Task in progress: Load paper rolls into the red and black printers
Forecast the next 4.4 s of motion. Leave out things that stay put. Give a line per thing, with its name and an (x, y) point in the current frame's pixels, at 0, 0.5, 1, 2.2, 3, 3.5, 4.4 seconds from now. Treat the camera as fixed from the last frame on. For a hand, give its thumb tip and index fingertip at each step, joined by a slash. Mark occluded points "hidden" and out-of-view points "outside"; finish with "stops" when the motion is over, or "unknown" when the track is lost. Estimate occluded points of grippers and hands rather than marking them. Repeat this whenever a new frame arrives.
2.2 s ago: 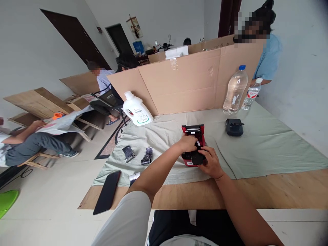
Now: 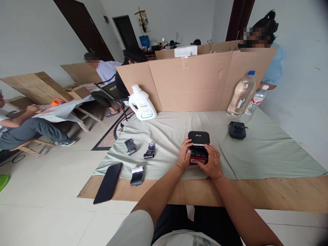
red and black printer: (198, 147) (199, 147) (201, 145) (156, 127) stops
small black printer: (237, 130) (237, 130) (237, 130) (237, 130) (237, 129) (202, 141) (195, 150)
left hand: (189, 151)/(194, 145) (189, 150)/(192, 143) (193, 145)/(194, 140) (143, 125)/(146, 125) (202, 179)/(207, 170) (201, 180)/(206, 174) (187, 153)/(190, 147)
right hand: (195, 159)/(205, 146) (196, 159)/(206, 146) (201, 160)/(213, 142) (197, 158)/(200, 147) (228, 134)/(248, 130) (199, 147)/(213, 137) (198, 153)/(198, 151)

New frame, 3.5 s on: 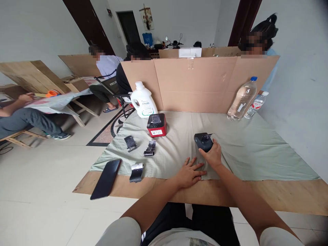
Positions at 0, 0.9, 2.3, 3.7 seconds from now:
small black printer: (203, 141) (196, 150) (197, 148) (199, 147)
left hand: (201, 179)/(207, 173) (188, 152)/(191, 147) (191, 148)/(191, 139) unknown
right hand: (201, 147)/(214, 138) (199, 153)/(199, 151) (198, 153)/(204, 144) (206, 149)/(205, 144)

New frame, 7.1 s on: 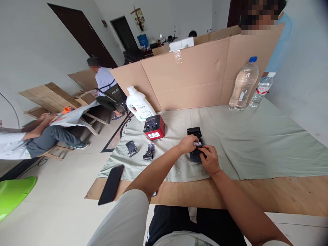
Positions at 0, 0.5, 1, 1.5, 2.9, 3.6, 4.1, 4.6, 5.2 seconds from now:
red and black printer: (154, 127) (154, 127) (154, 127) (154, 127) (154, 127) (154, 127) (155, 127) (166, 126) (197, 146)
small black printer: (195, 148) (194, 148) (194, 148) (195, 150) (194, 148) (235, 122) (236, 124) stops
left hand: (194, 145)/(198, 143) (194, 146)/(196, 143) (192, 138)/(193, 137) (189, 145)/(190, 140) (181, 150)/(184, 147) (202, 162)/(201, 152) (143, 129)/(142, 128) (154, 129)/(156, 126) (185, 152)/(184, 146)
right hand: (202, 151)/(198, 149) (201, 153)/(198, 149) (201, 152)/(198, 149) (204, 151)/(199, 149) (188, 158)/(195, 143) (229, 127)/(240, 119) (174, 132)/(178, 124) (167, 134)/(169, 125) (203, 162)/(205, 150)

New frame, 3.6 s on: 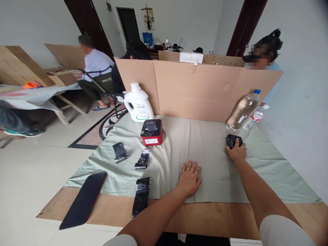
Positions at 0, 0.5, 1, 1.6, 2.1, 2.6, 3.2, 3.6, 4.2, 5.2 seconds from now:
red and black printer: (152, 132) (153, 132) (167, 133) (198, 161) stops
black paper roll with long tail: hidden hidden hidden hidden hidden hidden (198, 161) (199, 160) (197, 159) (118, 178)
left hand: (202, 179)/(201, 168) (142, 133)/(140, 131) (157, 136)/(158, 132) (190, 167)/(186, 159) (190, 169)/(186, 159) (187, 167)/(189, 150) (187, 166)/(188, 146) (196, 155)/(198, 154) (199, 162)/(199, 154) (140, 179)/(148, 181)
right hand: (228, 146)/(239, 140) (176, 142)/(180, 134) (172, 144)/(174, 134) (209, 182)/(210, 167) (204, 159)/(200, 163) (203, 170)/(208, 160) (205, 174)/(209, 160) (214, 174)/(208, 162) (213, 173)/(208, 162) (211, 172)/(207, 162)

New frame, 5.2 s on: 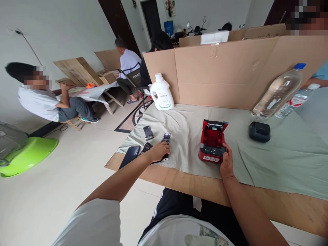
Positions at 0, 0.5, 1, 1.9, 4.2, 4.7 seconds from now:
red and black printer: (213, 143) (213, 143) (211, 141) (214, 144) hidden (172, 114)
small black printer: (259, 132) (259, 132) (259, 132) (259, 132) (258, 129) (224, 137)
black paper roll with long tail: (164, 156) (201, 153) (213, 142) (213, 141) hidden hidden
left hand: (163, 152)/(169, 155) (200, 159)/(206, 155) (211, 144)/(214, 138) (209, 133)/(211, 125) unknown
right hand: (226, 152)/(223, 145) (222, 152)/(223, 145) (215, 156)/(216, 150) (214, 156)/(216, 152) (247, 130)/(263, 126) (222, 141)/(232, 132)

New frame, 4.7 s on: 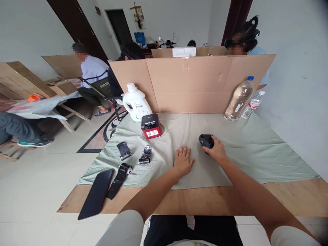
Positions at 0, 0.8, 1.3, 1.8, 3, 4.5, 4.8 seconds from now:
small black printer: (207, 142) (194, 159) (195, 159) (195, 159) (196, 157) stops
patterned black paper roll: (146, 155) (146, 155) (146, 155) (146, 155) (146, 155) (161, 155) (191, 166)
left hand: (194, 157)/(192, 149) (187, 154)/(187, 147) (187, 158)/(191, 145) (188, 158)/(190, 145) (198, 153)/(198, 154) (161, 155)/(160, 146) (192, 164)/(187, 160)
right hand: (205, 146)/(212, 136) (192, 172)/(195, 157) (191, 170)/(195, 157) (190, 170)/(196, 158) (190, 170)/(202, 154) (190, 169)/(202, 154) (190, 176)/(196, 158)

